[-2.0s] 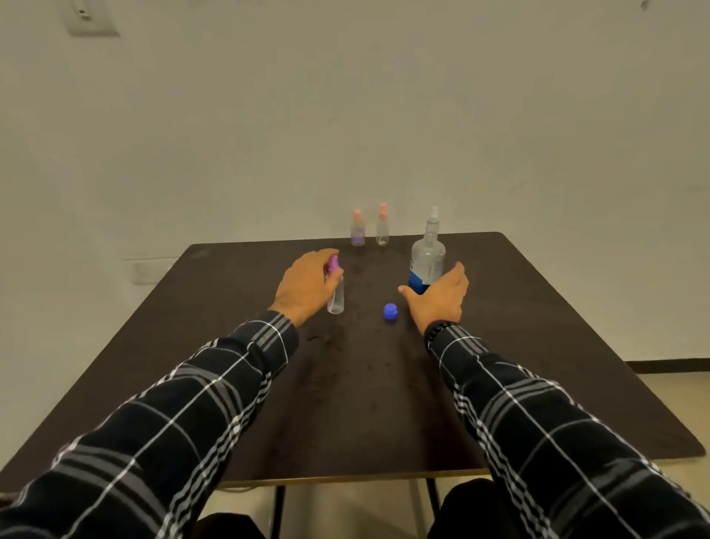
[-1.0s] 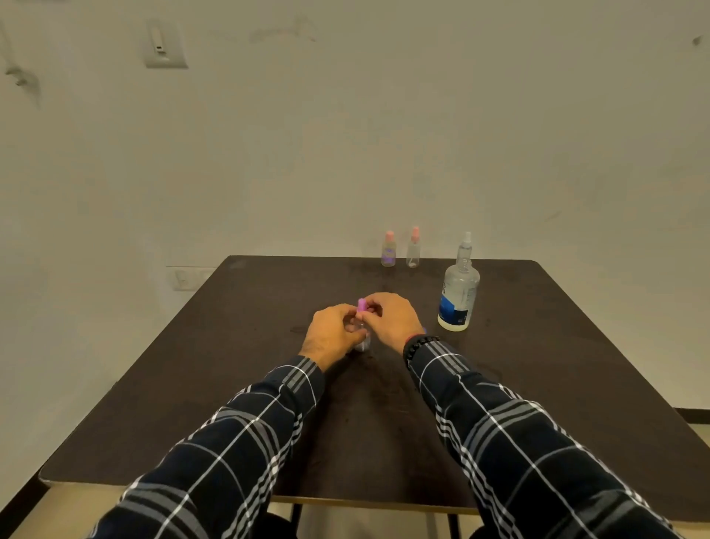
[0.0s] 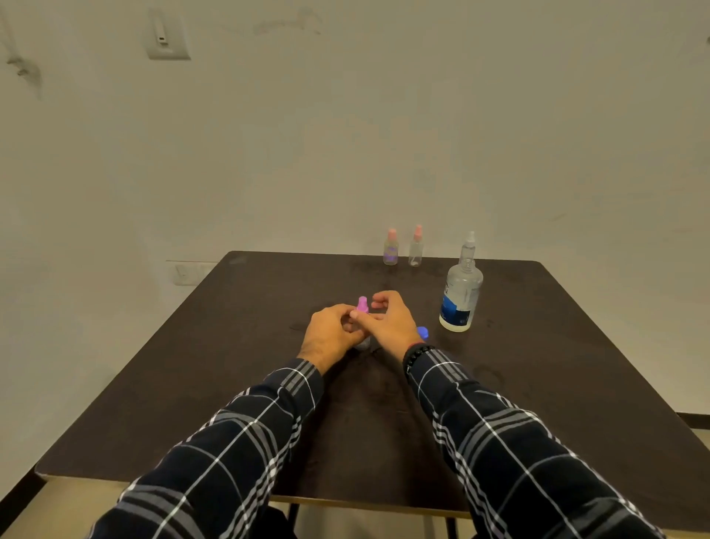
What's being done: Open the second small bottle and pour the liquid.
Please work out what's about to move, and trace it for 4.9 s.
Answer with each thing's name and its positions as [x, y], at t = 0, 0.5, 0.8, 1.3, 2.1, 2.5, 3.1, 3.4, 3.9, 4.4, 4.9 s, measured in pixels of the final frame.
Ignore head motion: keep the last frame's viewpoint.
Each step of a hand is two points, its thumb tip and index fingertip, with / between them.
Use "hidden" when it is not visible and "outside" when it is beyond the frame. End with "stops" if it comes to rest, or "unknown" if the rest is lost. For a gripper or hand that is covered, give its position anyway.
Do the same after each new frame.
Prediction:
purple spray top with tube: [363, 304] [362, 303] [378, 282] [385, 317] [369, 353] stops
large clear bottle with blue label: [460, 296] [460, 296] [460, 296] [460, 296] [460, 293] [443, 289] [398, 299] [390, 305] stops
right hand: [354, 314]/[369, 299] [354, 315]/[365, 305] [374, 288]/[374, 279] [389, 319]/[379, 308] [436, 295]/[478, 271] [428, 298]/[450, 263] [387, 320]/[386, 277] [385, 324]/[378, 282] stops

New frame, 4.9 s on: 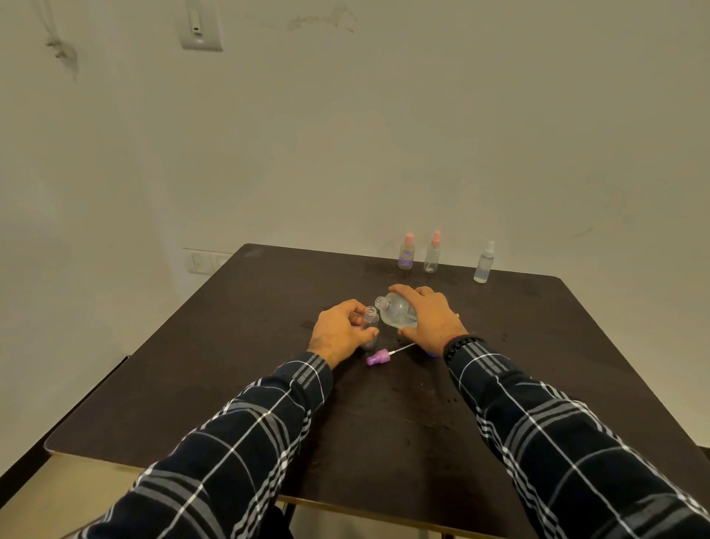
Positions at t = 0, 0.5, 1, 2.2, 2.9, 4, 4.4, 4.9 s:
right hand: [397, 332]/[392, 288] [401, 330]/[391, 287] [404, 326]/[391, 285] [408, 320]/[389, 282] stops

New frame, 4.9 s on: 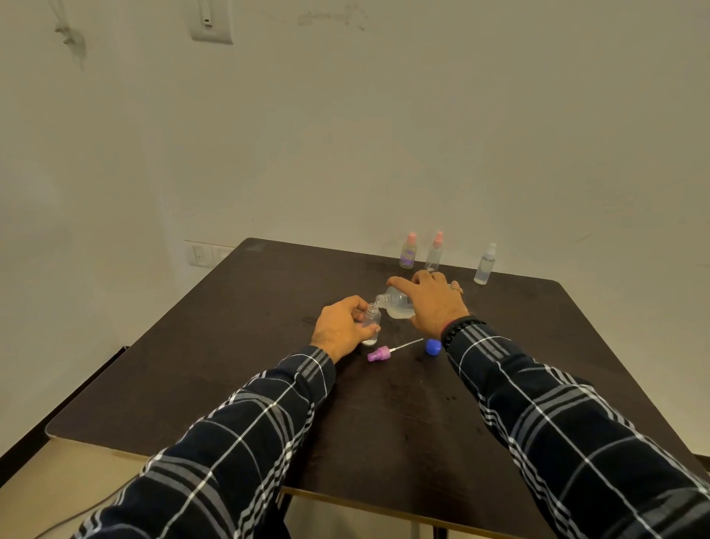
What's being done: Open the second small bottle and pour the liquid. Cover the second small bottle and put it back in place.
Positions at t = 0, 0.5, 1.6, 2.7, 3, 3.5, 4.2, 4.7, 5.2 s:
purple spray top with tube: [379, 353] [379, 353] [379, 353] [379, 353] [379, 353] [379, 355] [423, 276] [405, 278] [413, 273]
large clear bottle with blue label: [405, 302] [404, 301] [405, 302] [467, 312] [469, 312] stops
right hand: [413, 317]/[391, 278] [413, 316]/[392, 278] [411, 316]/[392, 278] [453, 311]/[484, 282] [449, 312]/[492, 282] [382, 364]/[379, 347] [422, 280]/[423, 272] [405, 281]/[403, 276] [414, 272]/[411, 269]

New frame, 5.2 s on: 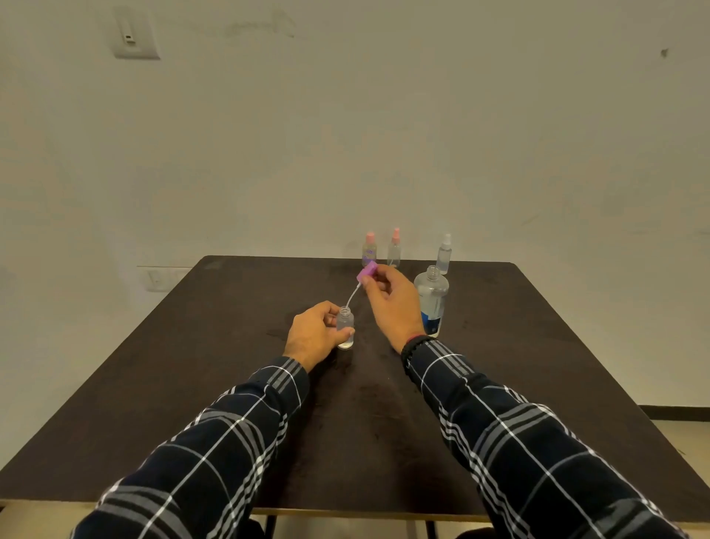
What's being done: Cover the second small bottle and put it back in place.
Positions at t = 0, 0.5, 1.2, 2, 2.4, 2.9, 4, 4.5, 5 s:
small clear bottle for purple sprayer: [345, 328] [346, 330] [345, 333] [345, 333] [347, 333] [349, 331] [423, 260] stops
purple spray top with tube: [367, 272] [346, 303] [345, 305] [346, 306] [347, 306] [349, 307] [426, 243] stops
left hand: [351, 331]/[343, 316] [350, 330]/[345, 319] [350, 326]/[345, 318] [348, 327]/[344, 319] [350, 332]/[344, 323] [355, 335]/[348, 320] [427, 257]/[420, 245] [424, 253]/[417, 241] [410, 235]/[404, 227]
right hand: [366, 271]/[364, 269] [346, 310]/[345, 301] [341, 314]/[347, 314] [343, 312]/[344, 301] [338, 313]/[344, 309] [421, 295]/[464, 273] [408, 307]/[434, 283] stops

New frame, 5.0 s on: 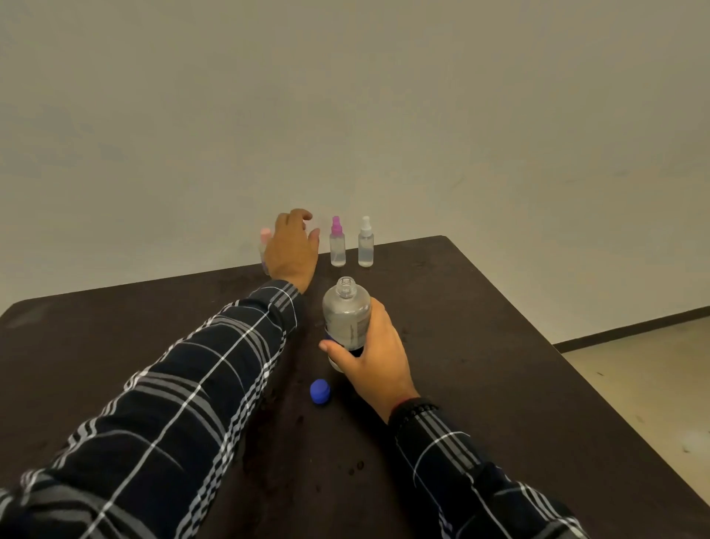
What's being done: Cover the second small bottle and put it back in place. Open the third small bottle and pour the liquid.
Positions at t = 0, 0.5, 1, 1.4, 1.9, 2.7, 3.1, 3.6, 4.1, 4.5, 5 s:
large clear bottle with blue label: [346, 320] [346, 319] [347, 321] [343, 338] stops
small clear bottle for pink sprayer: [305, 253] [308, 254] [245, 335] [226, 418] [232, 411] [232, 412] [231, 414] [232, 414] [234, 402] [226, 395] [227, 392]
pink spray top with tube: [301, 228] [303, 227] [234, 301] [212, 380] [217, 378] [213, 382] [212, 379] [214, 382] [210, 359] [223, 319] [254, 431]
left hand: [316, 227]/[307, 216] [300, 224]/[301, 216] [240, 294]/[239, 295] [220, 375]/[224, 366] [234, 411]/[225, 379] [233, 408]/[218, 387] [235, 406]/[219, 391] [232, 410]/[219, 391] [236, 412]/[220, 386] [230, 404]/[210, 381] [231, 402]/[212, 379]
right hand: [322, 343]/[355, 296] [324, 345]/[355, 298] [318, 358]/[370, 294] [269, 364]/[276, 349] [213, 389]/[231, 377] [214, 384]/[217, 359] [214, 385]/[221, 362] [212, 395]/[218, 359] [218, 343]/[218, 353] [226, 309]/[235, 297] [274, 405]/[246, 393]

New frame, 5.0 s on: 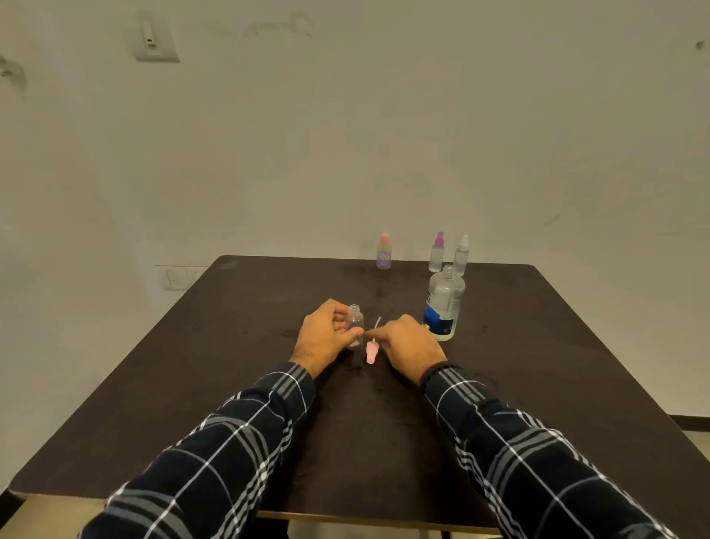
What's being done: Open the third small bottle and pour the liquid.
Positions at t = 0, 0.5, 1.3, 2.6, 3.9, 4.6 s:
large clear bottle with blue label: [444, 303] [443, 302] [393, 304] [386, 301] [384, 298] [384, 296]
right hand: [384, 343]/[366, 332] [417, 307]/[458, 279] [384, 322]/[389, 279] [387, 318]/[376, 278] [392, 313]/[374, 275] [394, 312]/[373, 275]

